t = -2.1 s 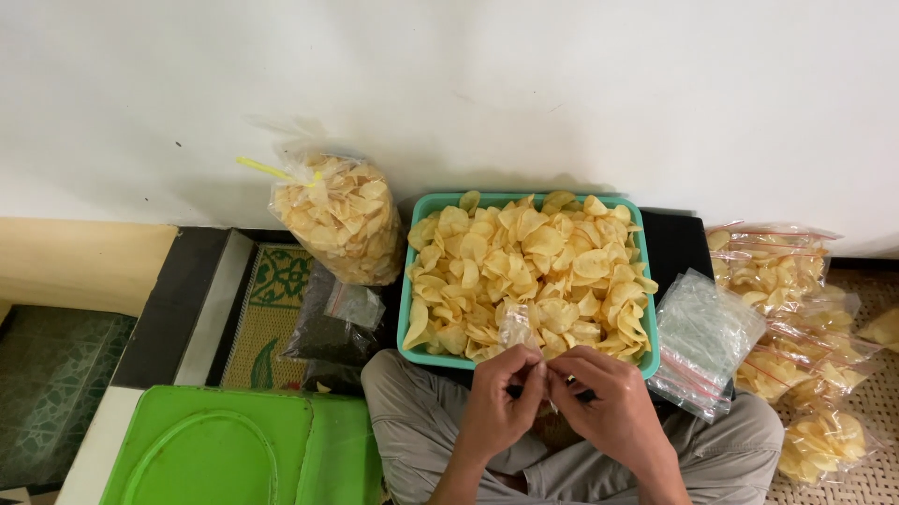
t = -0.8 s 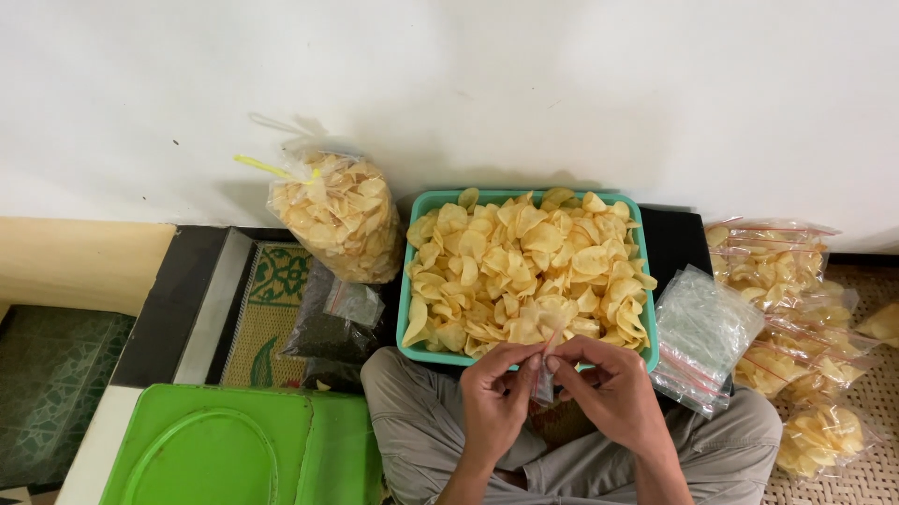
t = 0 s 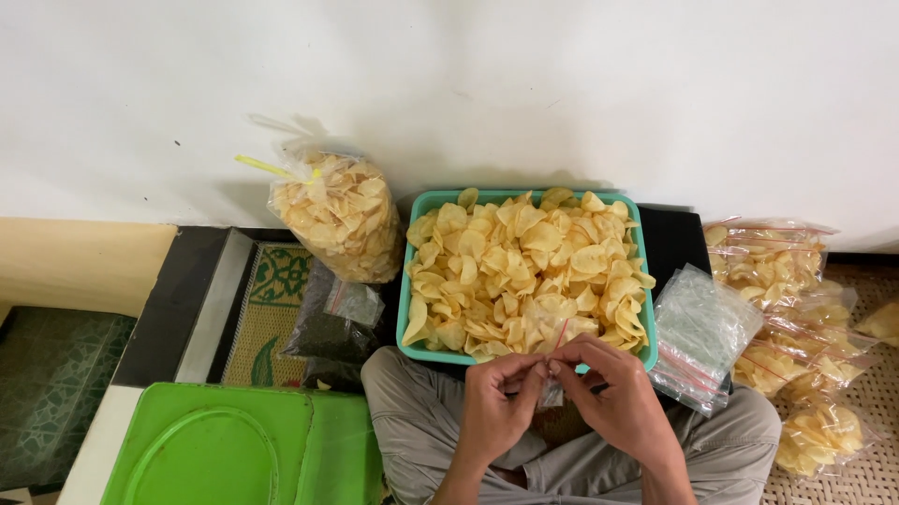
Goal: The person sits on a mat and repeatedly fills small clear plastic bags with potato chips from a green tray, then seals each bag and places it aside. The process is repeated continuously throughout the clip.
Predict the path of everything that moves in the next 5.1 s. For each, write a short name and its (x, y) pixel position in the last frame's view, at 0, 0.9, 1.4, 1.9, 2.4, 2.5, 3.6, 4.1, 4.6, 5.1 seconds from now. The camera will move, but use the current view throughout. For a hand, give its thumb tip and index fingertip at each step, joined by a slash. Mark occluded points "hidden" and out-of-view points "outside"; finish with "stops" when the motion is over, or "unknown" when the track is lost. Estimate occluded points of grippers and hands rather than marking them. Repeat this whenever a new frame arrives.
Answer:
small clear zip bag: (551, 359) (539, 357) (537, 357) (528, 357) (537, 358) (539, 358) (536, 347) (550, 353) (542, 344) (536, 352)
left hand: (549, 366)/(558, 359) (546, 372)/(554, 362) (550, 375)/(556, 364) (555, 377)/(555, 371) (550, 373)/(551, 376) (549, 372)/(553, 370) (549, 358)/(554, 356) (550, 361)/(550, 368) (527, 342)/(523, 360) (527, 342)/(515, 335)
right hand: (555, 367)/(546, 363) (563, 378)/(553, 359) (565, 376)/(554, 363) (554, 382)/(549, 373) (557, 370)/(558, 386) (561, 369)/(556, 381) (556, 361)/(546, 359) (554, 356)/(567, 377) (574, 340)/(574, 345) (556, 355)/(548, 337)

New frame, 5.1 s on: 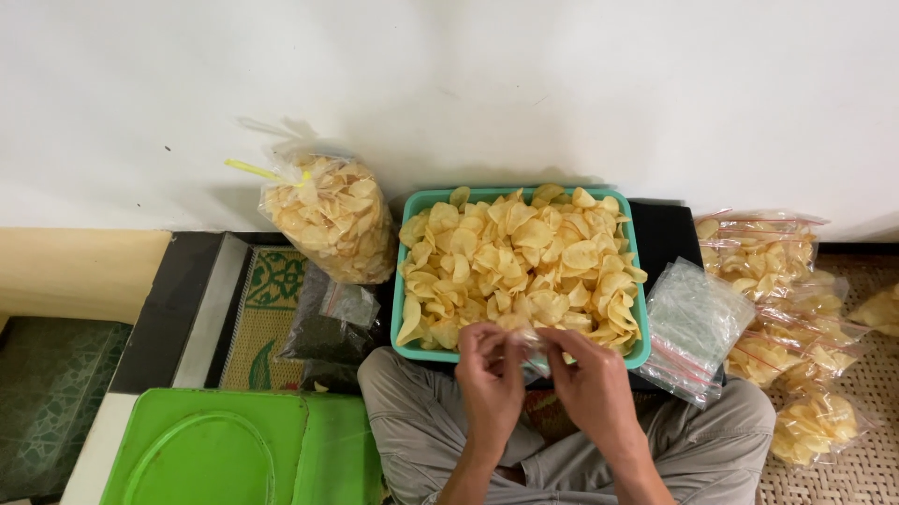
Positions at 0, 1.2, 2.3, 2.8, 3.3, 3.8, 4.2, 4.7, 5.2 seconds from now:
small clear zip bag: (527, 348) (529, 353) (522, 342) (523, 332) (525, 330) (525, 350) (520, 352) (490, 334) (493, 337)
round potato chip: hidden hidden hidden hidden (556, 306) (523, 326) hidden hidden hidden
left hand: (517, 338)/(505, 331) (518, 344)/(520, 334) (529, 354)/(526, 322) (521, 346)/(519, 320) (527, 344)/(521, 315) (526, 354)/(533, 341) (516, 347)/(521, 344) (472, 326)/(476, 319) (476, 331)/(477, 318)
right hand: (546, 350)/(539, 333) (540, 359)/(533, 342) (533, 354)/(522, 318) (593, 258)/(596, 231) (571, 314)/(575, 308) (533, 342)/(536, 339) (521, 348)/(524, 348) (510, 308)/(505, 298) (518, 301)/(520, 293)

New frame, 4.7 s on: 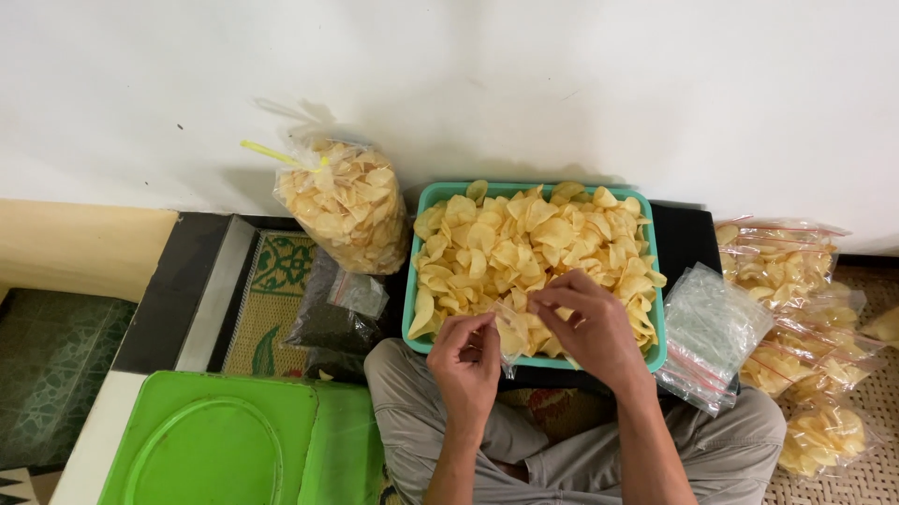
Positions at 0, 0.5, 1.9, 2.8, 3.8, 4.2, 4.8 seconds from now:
small clear zip bag: (511, 334) (514, 337) (519, 349) (504, 348) (509, 349) (500, 340) (474, 343)
pale yellow potato chip: hidden hidden hidden (572, 250) (513, 332) (505, 336) (472, 337)
left hand: (493, 325)/(497, 317) (497, 330)/(499, 316) (518, 344)/(516, 332) (486, 329)/(488, 318) (489, 336)/(493, 322) (492, 337)/(499, 326) (451, 334)/(454, 325)
right hand: (532, 308)/(527, 298) (538, 300)/(540, 292) (521, 341)/(528, 334) (558, 249)/(562, 237) (519, 338)/(529, 353) (502, 346)/(520, 356) (484, 332)/(488, 331)

